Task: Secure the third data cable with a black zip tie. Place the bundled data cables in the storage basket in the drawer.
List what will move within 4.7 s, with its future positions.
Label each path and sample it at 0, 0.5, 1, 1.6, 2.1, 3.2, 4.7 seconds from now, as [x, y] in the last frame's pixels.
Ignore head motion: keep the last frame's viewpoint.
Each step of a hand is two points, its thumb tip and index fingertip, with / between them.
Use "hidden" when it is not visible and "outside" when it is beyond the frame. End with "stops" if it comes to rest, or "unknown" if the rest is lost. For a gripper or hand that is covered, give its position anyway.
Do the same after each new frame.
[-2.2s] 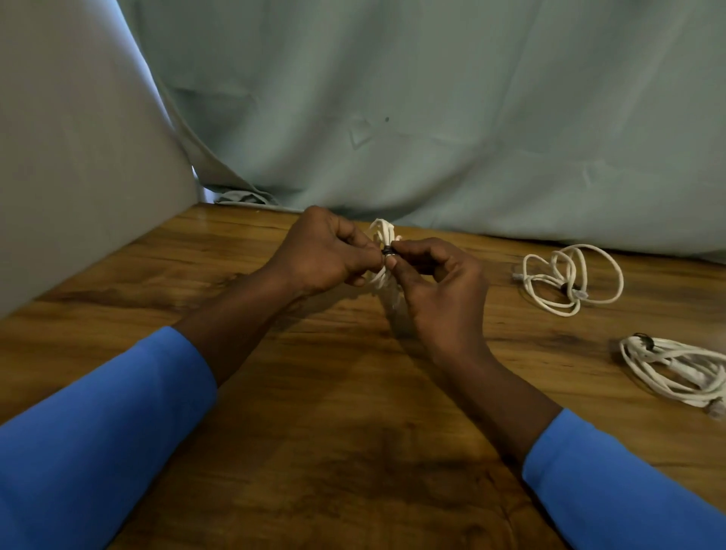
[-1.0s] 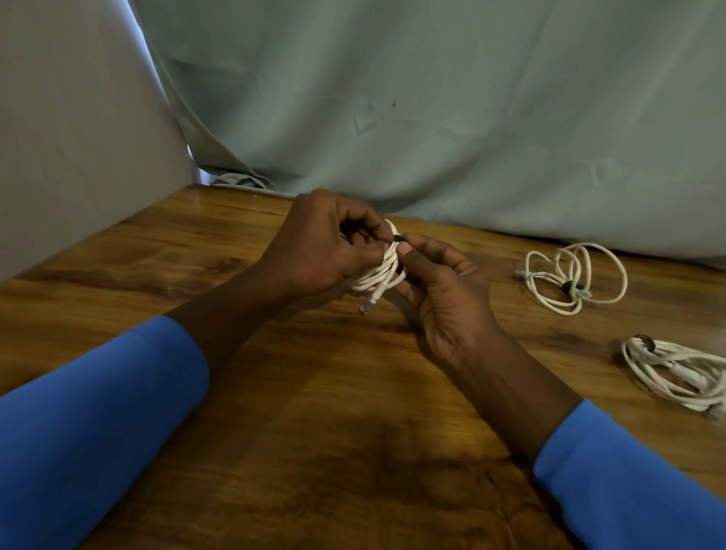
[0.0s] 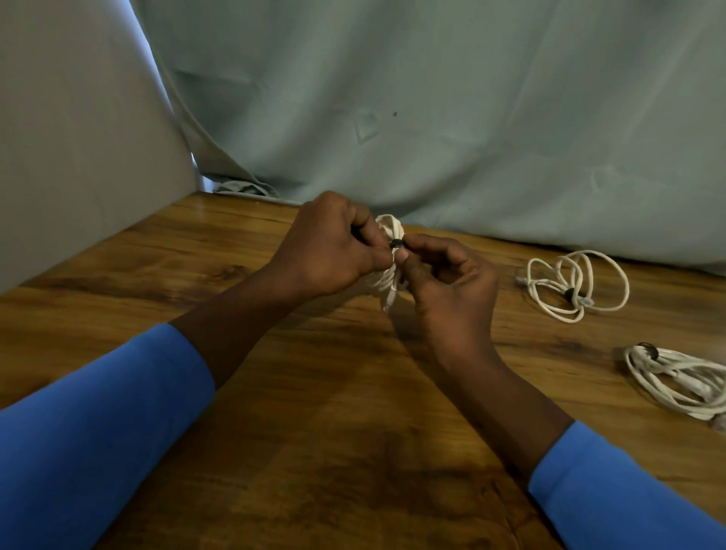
coiled white cable with long black zip tie: [389, 261] [378, 262] [370, 285] [364, 293] [372, 293] [413, 273] [556, 346]
left hand: [390, 258]/[384, 257] [375, 262]/[373, 256] [373, 269]/[374, 249] [375, 271]/[374, 255] [385, 263]/[383, 252] [420, 267]/[418, 232] [598, 333]/[554, 296]
right hand: [403, 255]/[406, 240] [395, 258]/[399, 245] [395, 264]/[395, 252] [394, 270]/[390, 259] [395, 267]/[396, 255] [438, 268]/[436, 259] [703, 233]/[692, 267]

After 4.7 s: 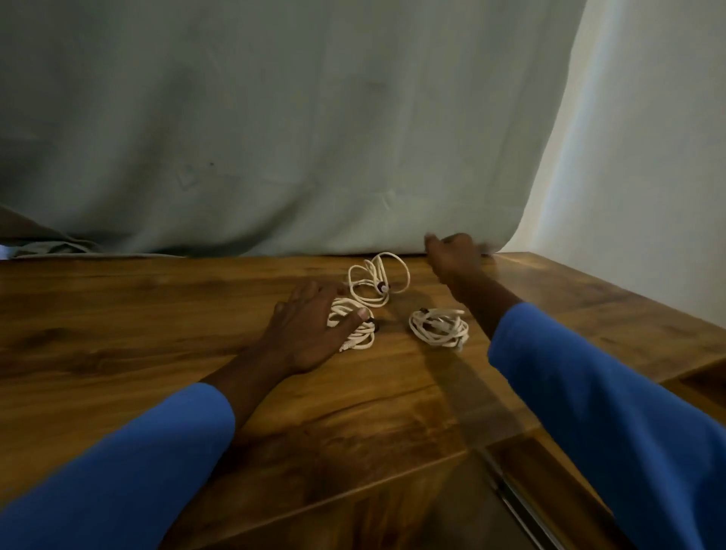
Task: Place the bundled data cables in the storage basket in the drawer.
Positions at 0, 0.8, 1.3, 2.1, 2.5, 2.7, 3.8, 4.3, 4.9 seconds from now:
coiled white cable with long black zip tie: [353, 323] [352, 325] [350, 320] [474, 318] outside outside outside outside outside
loosely looped white cable: [378, 280] [340, 286] [338, 283] [600, 293] outside outside outside outside outside
thick coiled white cable: [439, 328] [439, 328] [439, 328] [439, 328] [439, 328] [439, 328] [439, 328] [439, 328] [503, 333]
left hand: [366, 306]/[351, 289] [358, 309]/[346, 298] [368, 320]/[360, 294] [496, 342]/[483, 288] outside outside outside [532, 364]/[515, 312] [511, 355]/[505, 327]
right hand: [423, 230]/[430, 252] [331, 266]/[342, 295] [335, 286]/[355, 287] [613, 276]/[610, 289] outside outside outside [564, 387]/[556, 384] [562, 337]/[546, 357]

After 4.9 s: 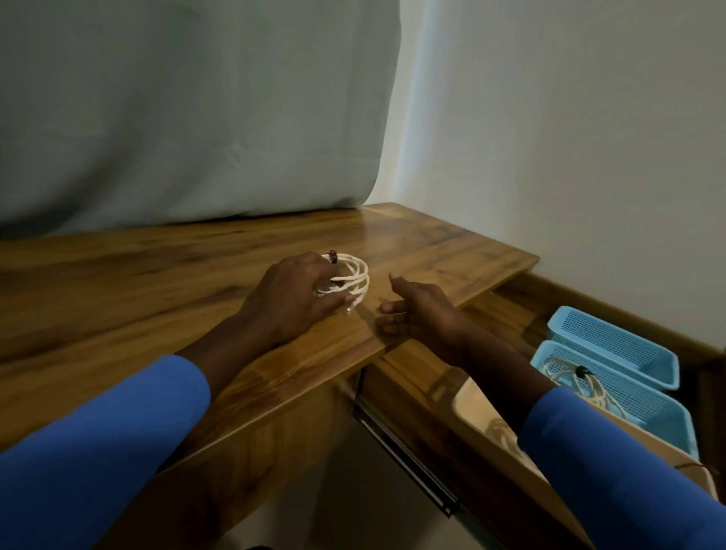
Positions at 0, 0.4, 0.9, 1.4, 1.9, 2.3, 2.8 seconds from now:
thick coiled white cable: [344, 280] [561, 318] [632, 335] [649, 371] stops
wooden drawer: [544, 403] [544, 403] [544, 403] [544, 403] [554, 432] [536, 416] [477, 353]
left hand: [349, 298]/[346, 274] [544, 357]/[540, 295] [579, 413]/[568, 361] [589, 418]/[575, 371] outside outside/[690, 461] [464, 413]/[394, 311]
right hand: [389, 275]/[382, 294] [561, 297]/[539, 315] [639, 337]/[637, 344] [648, 342]/[653, 359] outside [701, 469]/[695, 443] [498, 357]/[520, 349]

